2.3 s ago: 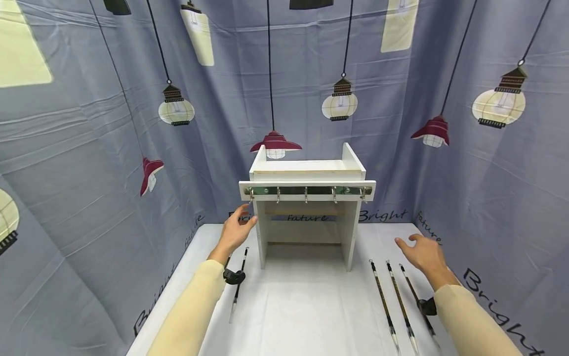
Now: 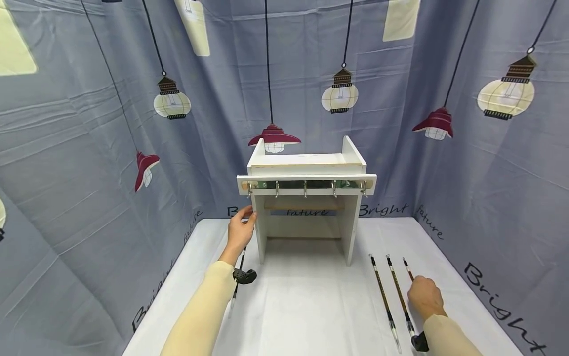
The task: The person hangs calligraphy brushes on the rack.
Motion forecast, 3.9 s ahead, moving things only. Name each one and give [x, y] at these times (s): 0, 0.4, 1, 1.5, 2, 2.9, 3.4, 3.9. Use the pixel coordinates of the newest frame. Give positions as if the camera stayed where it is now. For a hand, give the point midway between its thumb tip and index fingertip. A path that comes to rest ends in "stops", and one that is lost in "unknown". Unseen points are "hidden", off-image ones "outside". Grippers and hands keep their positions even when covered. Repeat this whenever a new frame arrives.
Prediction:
small reddish-brown calligraphy brush: [421, 298] [419, 289] [411, 262] [395, 252] [389, 243] [375, 240] [371, 242] [370, 245]
right hand: [425, 288] [427, 283] [417, 250] [402, 236] [397, 230] [383, 232] [378, 236] [377, 239]

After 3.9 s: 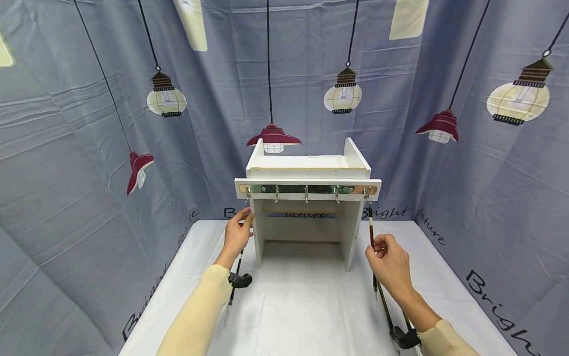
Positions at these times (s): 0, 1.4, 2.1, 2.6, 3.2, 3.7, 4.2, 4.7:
small reddish-brown calligraphy brush: [373, 252] [361, 239] stops
right hand: [380, 247] [368, 236] [386, 248] [403, 265] [405, 276] [405, 284] stops

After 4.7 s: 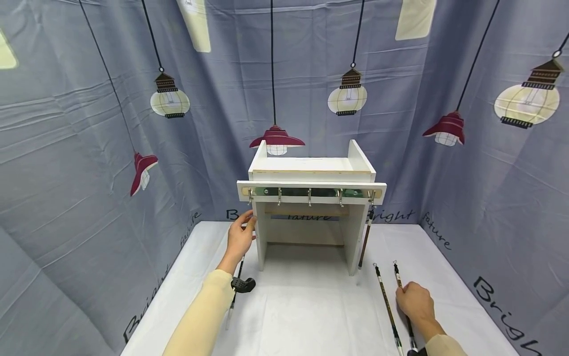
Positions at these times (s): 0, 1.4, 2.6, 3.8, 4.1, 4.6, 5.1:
brown calligraphy brush with white bristles: [406, 309] [403, 292] [391, 277] [371, 263] [364, 261] [355, 259] [348, 258]
right hand: [411, 292] [410, 269] [401, 254] [382, 244] [376, 242] [365, 242] [357, 241]

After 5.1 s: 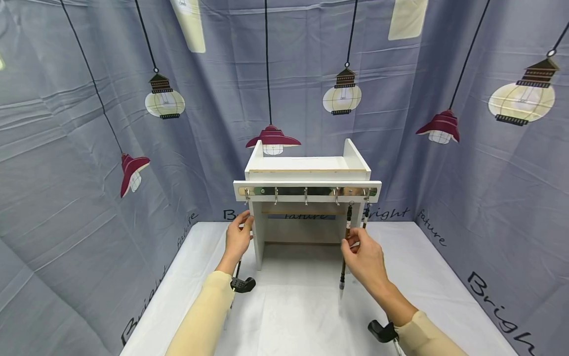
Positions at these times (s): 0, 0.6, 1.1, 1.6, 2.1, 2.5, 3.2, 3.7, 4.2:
brown calligraphy brush with white bristles: [345, 256] [340, 258] [339, 259] [337, 259] [332, 253] [332, 244] stops
right hand: [354, 239] [347, 241] [344, 241] [343, 241] [340, 239] [339, 239] [342, 242] [349, 250] [368, 256]

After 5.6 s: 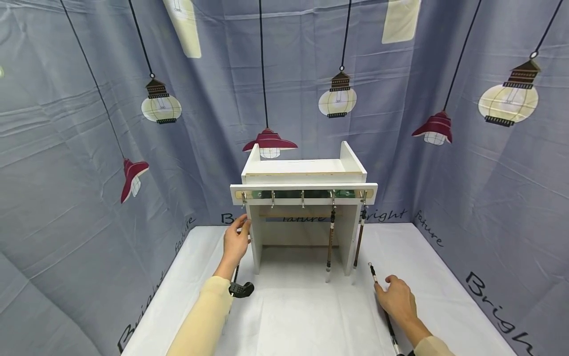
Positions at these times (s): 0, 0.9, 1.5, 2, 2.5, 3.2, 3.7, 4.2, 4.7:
golden-brown calligraphy brush with white bristles: [384, 310] [384, 308] [384, 308] [386, 304] [385, 293] [381, 288] [378, 280] [375, 271] [367, 265]
right hand: [390, 284] [387, 290] [388, 290] [388, 280] [388, 271] [386, 263] [385, 256] [385, 252] [377, 248]

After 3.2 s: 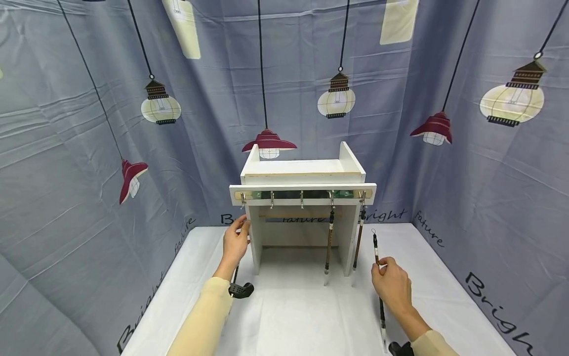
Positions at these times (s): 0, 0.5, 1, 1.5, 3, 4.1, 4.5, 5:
golden-brown calligraphy brush with white bristles: [380, 289] [377, 281] [374, 272] [365, 266] [332, 262] [309, 259] stops
right hand: [385, 264] [385, 257] [384, 253] [377, 249] [340, 245] [315, 242] stops

